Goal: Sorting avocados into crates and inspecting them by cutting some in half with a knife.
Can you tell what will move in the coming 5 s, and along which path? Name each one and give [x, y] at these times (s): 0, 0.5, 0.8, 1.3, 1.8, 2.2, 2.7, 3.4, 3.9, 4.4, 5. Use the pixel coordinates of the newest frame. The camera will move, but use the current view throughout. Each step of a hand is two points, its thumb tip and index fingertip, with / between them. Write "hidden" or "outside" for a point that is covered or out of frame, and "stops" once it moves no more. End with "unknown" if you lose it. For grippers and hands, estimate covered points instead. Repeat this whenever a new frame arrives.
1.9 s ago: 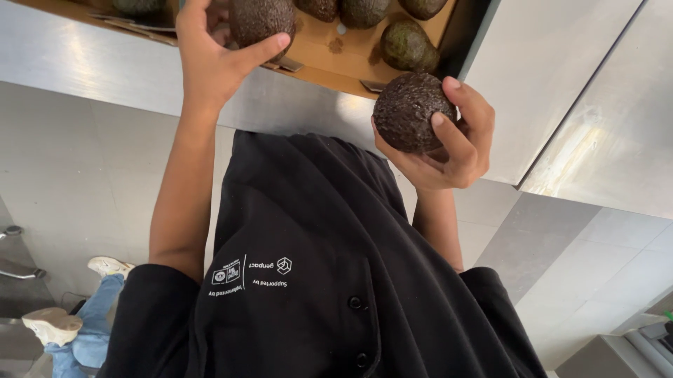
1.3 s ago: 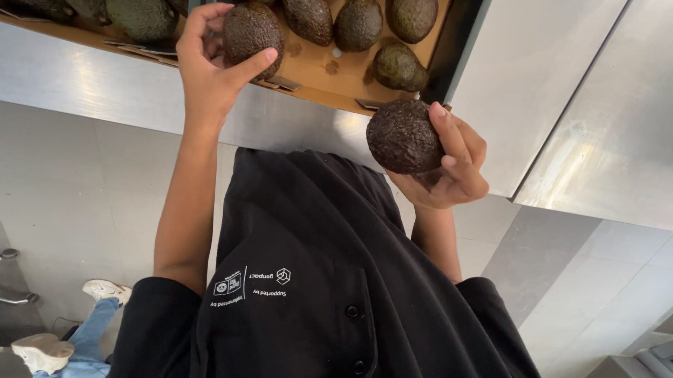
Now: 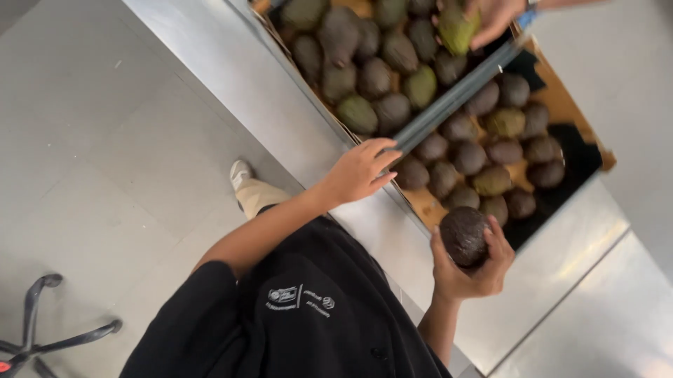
dark avocado with pit: [465, 236] [74, 5] outside outside outside outside outside outside outside outside outside
left hand: [391, 176]/[394, 155] [68, 42]/[76, 25] outside outside outside outside outside outside outside outside outside
right hand: [434, 222]/[481, 228] [58, 27]/outside outside outside outside outside outside outside outside outside outside

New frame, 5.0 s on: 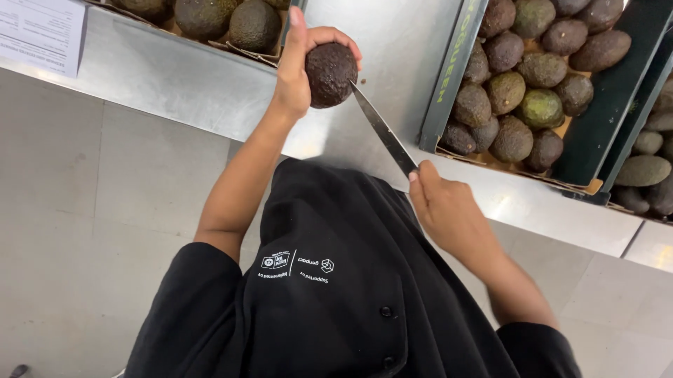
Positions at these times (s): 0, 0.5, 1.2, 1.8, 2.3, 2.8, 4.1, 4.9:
dark avocado with pit: [330, 73] [331, 76] [353, 93] [363, 108] [357, 101] [371, 98] [383, 62] [385, 119]
red-handled knife: [397, 152] [394, 148] [384, 125] [388, 113] [383, 116] [400, 98] [432, 86] [421, 62]
left hand: [280, 14]/[349, 53] [292, 24]/[353, 58] [292, 41]/[372, 65] [306, 52]/[383, 82] [305, 51]/[374, 68] [361, 65]/[385, 76] [384, 57]/[399, 29] [390, 137]/[392, 104]
right hand: [410, 178]/[424, 184] [404, 174]/[418, 179] [385, 159]/[395, 166] [380, 150]/[390, 158] [378, 152]/[387, 155] [391, 136]/[399, 146] [409, 123]/[414, 127] [427, 95]/[430, 107]

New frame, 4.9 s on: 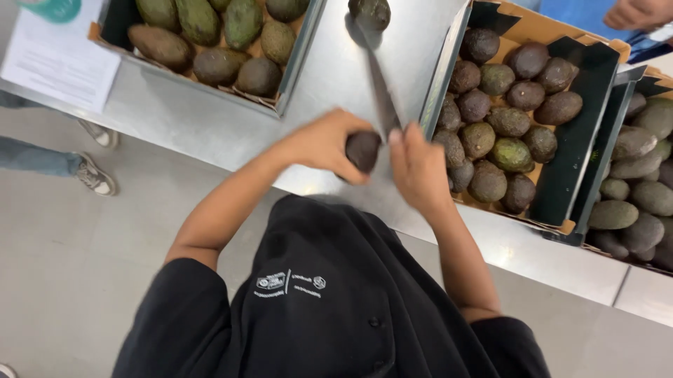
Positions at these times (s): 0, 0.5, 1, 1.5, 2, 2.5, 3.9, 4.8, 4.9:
dark avocado with pit: [362, 151] [330, 121] [349, 127] [354, 131] [351, 130] [349, 126] [348, 133] [346, 128] [344, 125]
red-handled knife: [385, 103] [370, 110] [342, 89] stops
left hand: [365, 167]/[368, 139] [312, 103]/[332, 106] [338, 107]/[343, 114] [337, 110]/[345, 124] [330, 106]/[340, 120] [323, 103]/[345, 111] [315, 104]/[336, 108] [311, 100]/[334, 100] [308, 97]/[333, 101]
right hand: [398, 133]/[401, 144] [370, 127]/[381, 120] [367, 111]/[352, 117] [356, 122]/[358, 121] [373, 107]/[355, 124] [372, 99]/[349, 115] [391, 105]/[355, 119] [396, 97]/[349, 102] [394, 97]/[350, 103]

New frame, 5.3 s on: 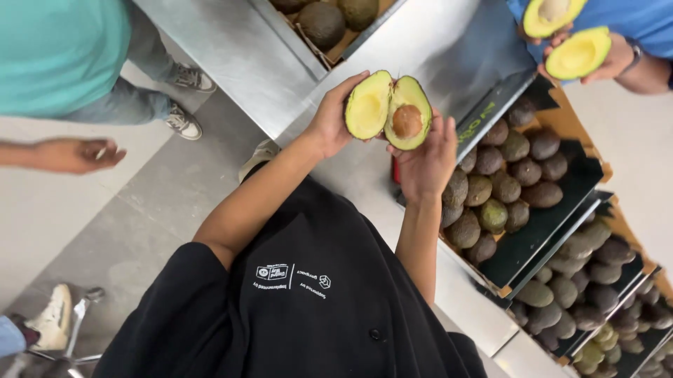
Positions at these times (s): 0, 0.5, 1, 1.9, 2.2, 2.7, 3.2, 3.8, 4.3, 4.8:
dark avocado with pit: [388, 109] [367, 89] [372, 95] [381, 114] [398, 149] [418, 155] [415, 145] [402, 140] [425, 210] outside
left hand: [363, 72]/[388, 86] [332, 57]/[360, 71] [338, 61]/[368, 71] [353, 76]/[391, 78] [379, 103]/[422, 114] [402, 110]/[438, 128] [403, 108]/[431, 116] [392, 108]/[400, 118] [431, 215]/[433, 202] outside
right hand: [447, 117]/[413, 103] [398, 127]/[395, 83] [419, 114]/[404, 86] [433, 140]/[425, 106] [462, 187]/[454, 145] [471, 200]/[464, 162] [426, 174]/[458, 153] [384, 160]/[438, 137] [418, 222]/[433, 212] outside

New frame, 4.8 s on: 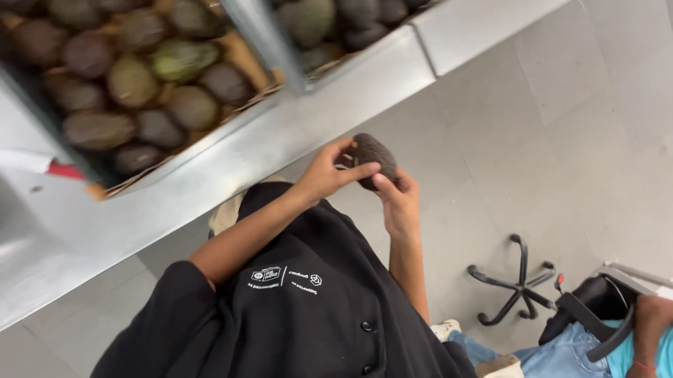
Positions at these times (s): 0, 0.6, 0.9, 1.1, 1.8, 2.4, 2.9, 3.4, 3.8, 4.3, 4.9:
dark avocado with pit: [373, 161] [579, 36] outside outside outside outside stops
left hand: [372, 165]/[371, 151] [606, 16]/[594, 14] outside outside outside outside outside outside outside outside outside
right hand: [377, 177]/[371, 162] [589, 40]/[582, 32] outside outside outside outside outside outside outside outside outside

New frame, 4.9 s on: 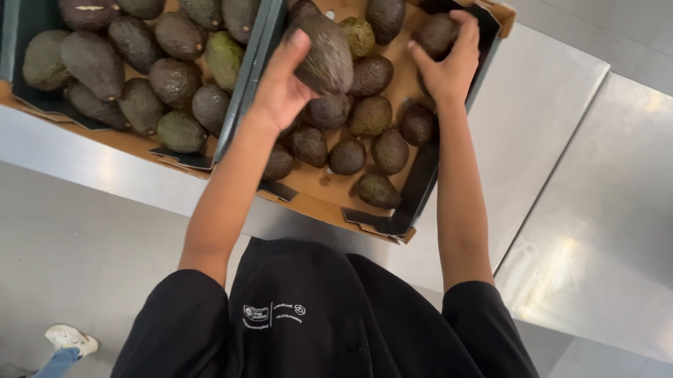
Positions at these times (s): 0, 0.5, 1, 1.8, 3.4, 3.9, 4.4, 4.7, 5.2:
large green-brown avocado: [321, 55] [336, 105] [361, 161] [374, 213] [359, 149] hidden hidden hidden hidden
small dark brown avocado: [436, 35] [418, 45] stops
left hand: [305, 46]/[321, 31] [345, 113]/[343, 75] [360, 174]/[360, 137] [375, 224]/[375, 189] [356, 142]/[344, 116] unknown
right hand: [419, 41]/[454, 15] [394, 76]/[411, 44] [380, 172]/[386, 140] [390, 232]/[398, 192] [400, 212]/[420, 188] [403, 206]/[421, 189] [407, 208]/[418, 195] [360, 201]/[387, 180] [361, 200]/[386, 178]

